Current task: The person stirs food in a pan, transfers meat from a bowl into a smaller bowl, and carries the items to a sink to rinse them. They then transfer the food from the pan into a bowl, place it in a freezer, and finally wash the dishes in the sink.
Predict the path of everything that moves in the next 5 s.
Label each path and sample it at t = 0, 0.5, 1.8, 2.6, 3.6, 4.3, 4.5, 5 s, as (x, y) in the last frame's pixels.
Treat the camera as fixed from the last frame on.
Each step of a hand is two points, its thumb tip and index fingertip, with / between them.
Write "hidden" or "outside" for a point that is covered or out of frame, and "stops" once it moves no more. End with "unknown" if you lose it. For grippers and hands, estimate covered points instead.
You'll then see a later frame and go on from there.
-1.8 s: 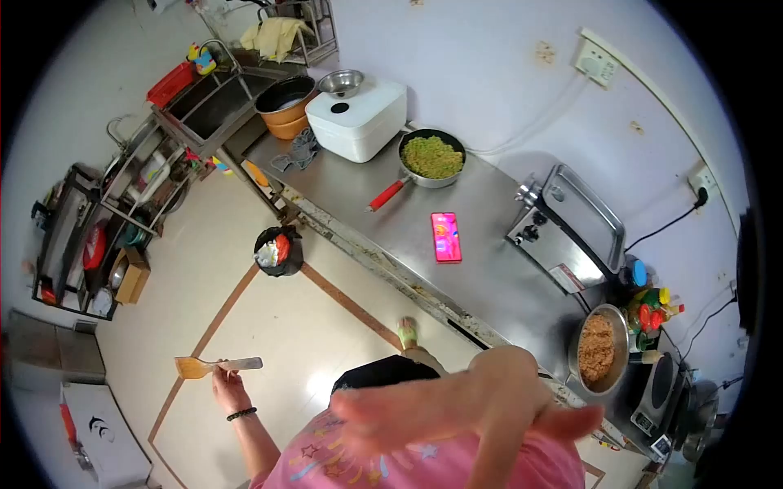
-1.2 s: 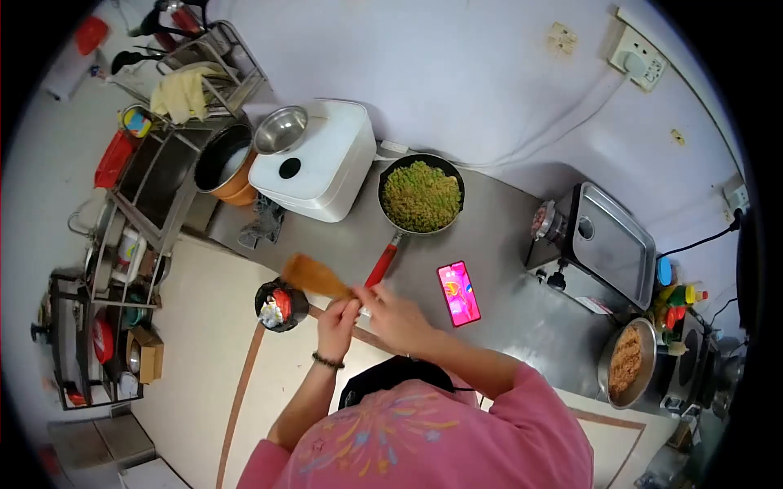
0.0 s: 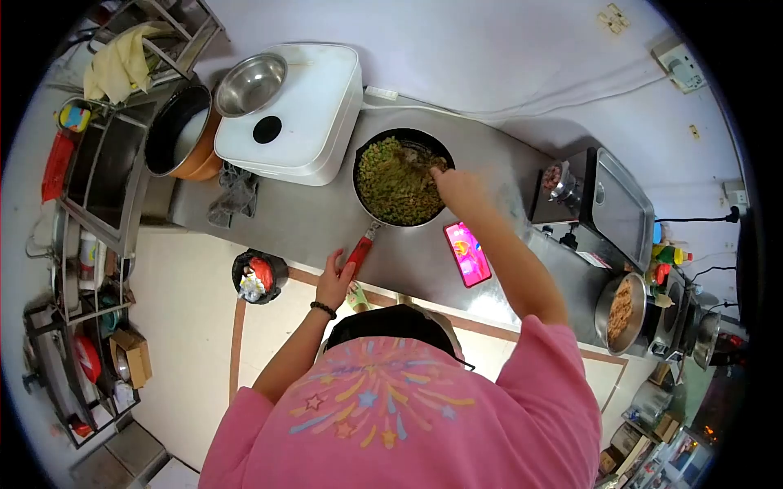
wooden spatula: (426, 164) (426, 191) (445, 158) (429, 197) (429, 184) (441, 177) stops
red-handled frying pan with green beans: (403, 178) (402, 176) (411, 173) (421, 159) (419, 159) (430, 139) stops
left hand: (352, 265)/(339, 252) (350, 261)/(339, 249) (364, 259)/(354, 262) (367, 238)/(359, 241) (366, 237)/(357, 241) (298, 225)/(292, 227) (275, 280)/(281, 282) (301, 265)/(304, 271)
right hand: (448, 181)/(444, 175) (450, 205)/(449, 205) (469, 185)/(468, 186) (461, 211)/(454, 202) (455, 199)/(451, 187) (489, 289)/(494, 279) (482, 299)/(485, 290) (473, 297)/(484, 287)

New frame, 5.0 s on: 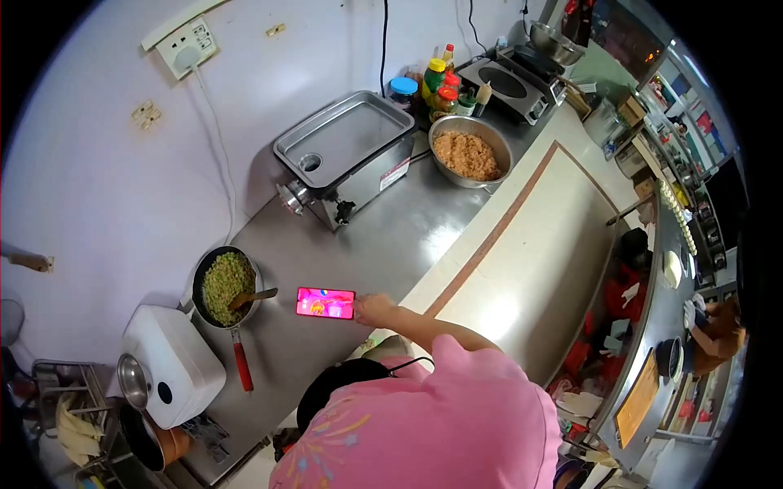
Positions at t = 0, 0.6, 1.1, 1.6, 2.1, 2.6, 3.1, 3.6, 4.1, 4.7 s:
wooden spatula: (252, 297) (252, 297) (252, 297) (252, 297) (252, 297) (251, 302) (227, 295) (315, 298) (510, 231) (506, 155)
small steel bowl: (133, 380) (133, 380) (133, 380) (133, 380) (133, 394) outside outside outside (406, 274) (451, 195)
smartphone with pink screen: (325, 303) (323, 303) (318, 306) (303, 313) stops
left hand: (279, 428)/(287, 429) (286, 433)/(293, 436) (319, 456)/(321, 461) (206, 436)/(211, 436) (147, 416)/(149, 421) outside outside outside (394, 294)/(396, 294) (444, 205)/(442, 212)
right hand: (357, 321)/(357, 305) (356, 328)/(346, 287) (349, 320)/(330, 288) (281, 298)/(265, 280) (272, 310)/(257, 296) (258, 321)/(250, 310) (245, 328)/(236, 313) (348, 326)/(341, 328) (530, 248)/(530, 244) (527, 150)/(527, 150)

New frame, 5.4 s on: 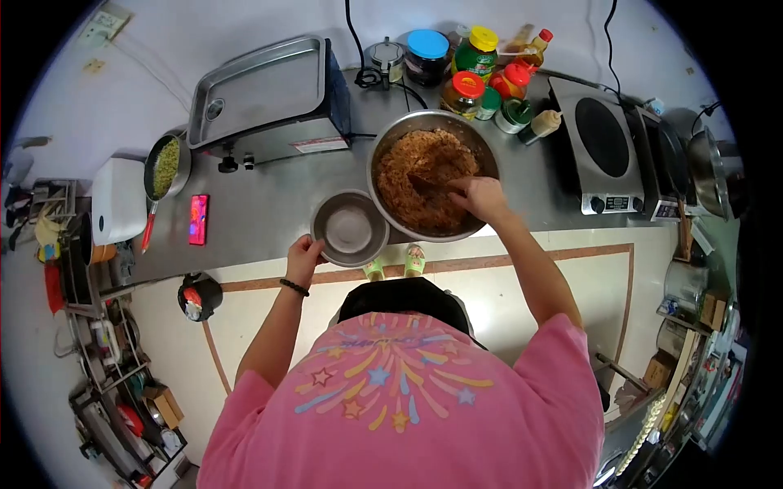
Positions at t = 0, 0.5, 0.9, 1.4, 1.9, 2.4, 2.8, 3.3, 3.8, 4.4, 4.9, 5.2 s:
wooden spatula: (438, 186) (440, 193) (366, 212) (427, 197) (396, 219) (415, 210) (442, 206) (470, 159) (423, 191) (467, 204) (431, 210) (464, 195)
small steel bowl: (350, 229) (345, 225) (342, 224) (345, 223) (348, 222) (351, 223) (353, 224) (339, 223) (386, 190) (396, 182) (419, 185) (410, 177)
left hand: (322, 240)/(320, 246) (318, 235)/(315, 243) (320, 235)/(314, 243) (319, 232)/(314, 239) (321, 233)/(317, 239) (324, 234)/(321, 239) (323, 235)/(323, 237) (309, 237)/(310, 238) (347, 205)/(346, 211) (363, 203)/(363, 205) (386, 206)/(384, 209) (378, 197)/(378, 201)
right hand: (456, 195)/(456, 184) (456, 202)/(455, 192) (407, 224)/(402, 219) (450, 213)/(455, 208) (430, 240)/(429, 227) (449, 234)/(445, 221) (476, 225)/(472, 222) (504, 192)/(499, 181) (474, 217)/(466, 202) (516, 241)/(514, 222) (467, 246)/(465, 234) (492, 243)/(485, 226)

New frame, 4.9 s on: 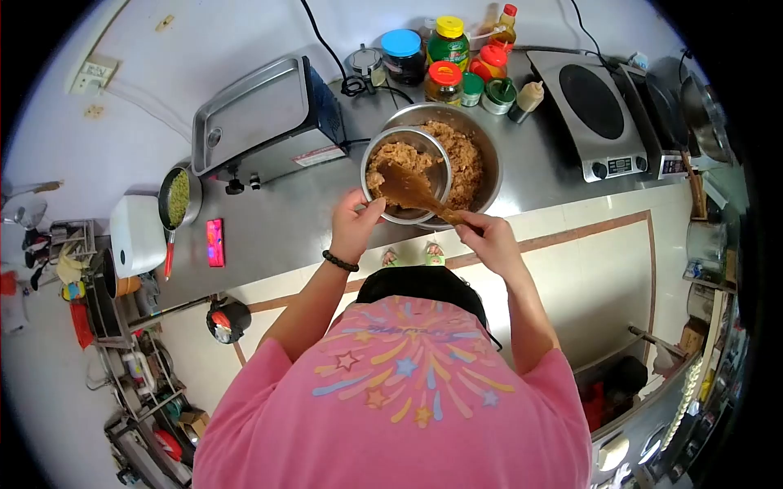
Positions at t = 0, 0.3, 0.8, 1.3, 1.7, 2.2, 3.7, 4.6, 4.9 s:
wooden spatula: (426, 198) (454, 177) (448, 180) (444, 165) (416, 191) (409, 203) (443, 188) (426, 193) (448, 162)
small steel bowl: (406, 175) (397, 169) (330, 186) (330, 212) (354, 217) (354, 221) (360, 228) (331, 235) (318, 243)
left hand: (380, 200)/(380, 204) (372, 194)/(373, 197) (312, 215)/(311, 222) (311, 234)/(312, 237) (330, 235)/(332, 236) (331, 239)/(333, 236) (337, 248)/(340, 244) (318, 261)/(317, 260) (308, 270)/(306, 267)
right hand: (466, 227)/(463, 216) (489, 220)/(480, 204) (491, 205)/(491, 193) (468, 182)/(471, 176) (444, 207)/(443, 202) (446, 229)/(442, 218) (479, 211)/(471, 198) (465, 215)/(459, 201) (482, 183)/(474, 171)

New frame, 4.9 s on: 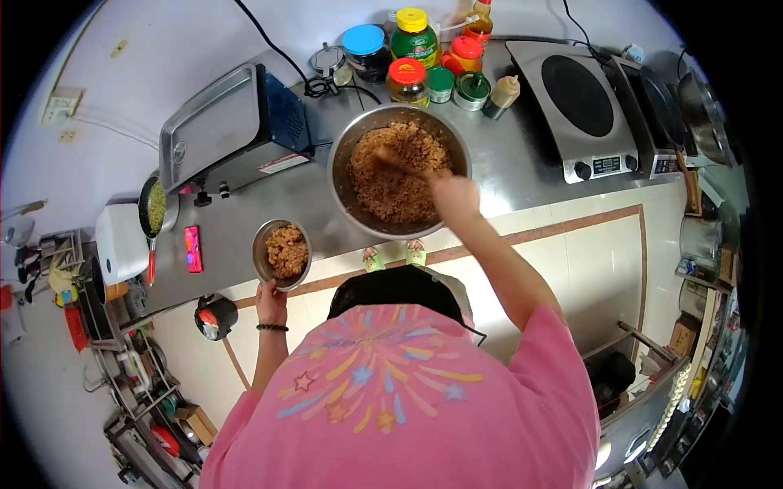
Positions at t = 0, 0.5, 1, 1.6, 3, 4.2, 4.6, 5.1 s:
wooden spatula: (409, 167) (439, 165) (429, 168) (401, 232) (401, 232) hidden hidden hidden
red-handled frying pan with green beans: (157, 205) (157, 205) (157, 205) (157, 205) (158, 208) (186, 386) (206, 449) outside
small steel bowl: (281, 254) (287, 276) (263, 360) (273, 437) (185, 390) (250, 471) (262, 486) outside
left hand: (272, 281)/(271, 278) (280, 303)/(282, 296) (268, 384)/(268, 372) (286, 451)/(284, 445) (190, 402)/(191, 396) (261, 476)/(259, 474) (275, 487)/(275, 486) outside
right hand: (444, 191)/(436, 178) (479, 185)/(469, 177) (454, 202)/(452, 191) (308, 303)/(298, 283) (166, 226)/(173, 216) (211, 394)/(214, 393) (207, 440)/(207, 439) (220, 479)/(220, 479)

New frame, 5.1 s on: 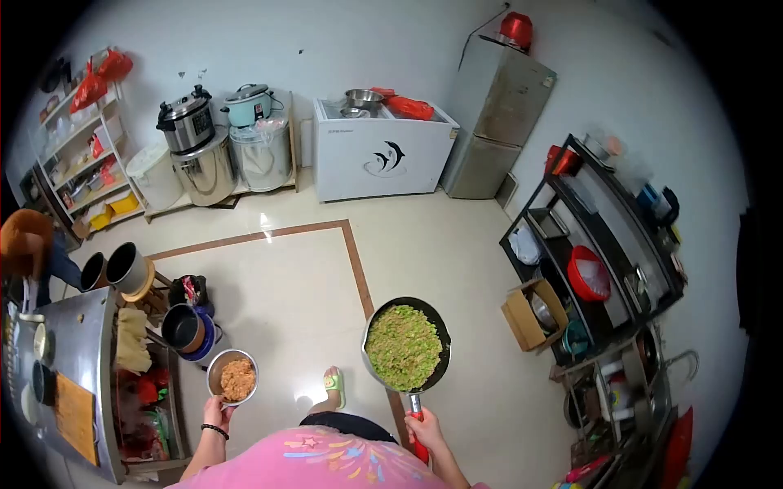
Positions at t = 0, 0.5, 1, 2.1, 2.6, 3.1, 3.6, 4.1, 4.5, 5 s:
red-handled frying pan with green beans: (405, 346) (462, 227) (472, 162) (490, 124) (498, 135) (478, 125) (489, 125) (510, 139) (529, 154) (534, 160)
small steel bowl: (232, 377) (346, 185) (396, 132) (409, 110) stops
left hand: (221, 395)/(223, 392) (325, 208)/(325, 209) (378, 146)/(378, 148) (447, 123)/(448, 125) (472, 126)/(473, 124) (434, 130)/(432, 132) (420, 139)/(419, 144) (487, 139)/(496, 141) (505, 173)/(515, 180) (525, 195)/(538, 200)
right hand: (407, 420)/(409, 416) (455, 297)/(456, 298) (471, 209)/(472, 211) (486, 152)/(487, 156) (496, 164)/(497, 167) (483, 154)/(485, 156) (476, 153)/(476, 157) (483, 168)/(483, 173) (494, 186)/(494, 191) (491, 190)/(491, 195)

